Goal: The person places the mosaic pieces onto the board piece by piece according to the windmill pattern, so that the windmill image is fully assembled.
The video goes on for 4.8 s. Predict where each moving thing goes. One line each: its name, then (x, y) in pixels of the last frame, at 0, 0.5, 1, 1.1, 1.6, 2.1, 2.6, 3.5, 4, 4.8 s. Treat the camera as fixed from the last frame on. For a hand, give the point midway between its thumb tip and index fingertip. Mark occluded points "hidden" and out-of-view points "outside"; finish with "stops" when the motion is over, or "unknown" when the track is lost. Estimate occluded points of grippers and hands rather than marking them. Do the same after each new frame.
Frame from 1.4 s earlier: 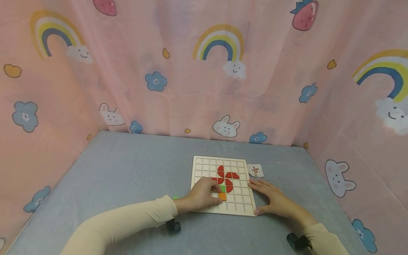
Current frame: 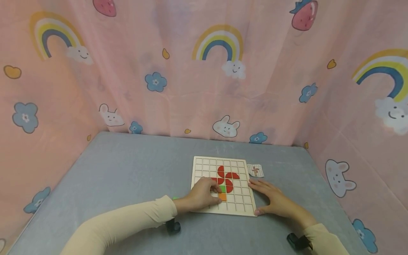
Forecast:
left hand: (227, 197) (226, 195) (206, 190) (199, 191) (182, 196) (181, 200) (180, 201) (181, 200) (182, 199) (186, 195)

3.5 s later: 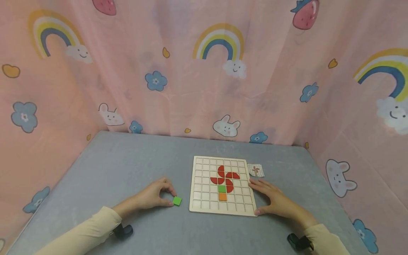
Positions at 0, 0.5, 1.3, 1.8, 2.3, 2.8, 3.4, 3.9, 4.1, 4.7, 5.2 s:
green square mosaic tile: (177, 201) (178, 201) (183, 196) (199, 202) (216, 204) (223, 206) stops
left hand: (181, 200) (182, 199) (187, 195) (201, 202) (218, 204) (225, 205) stops

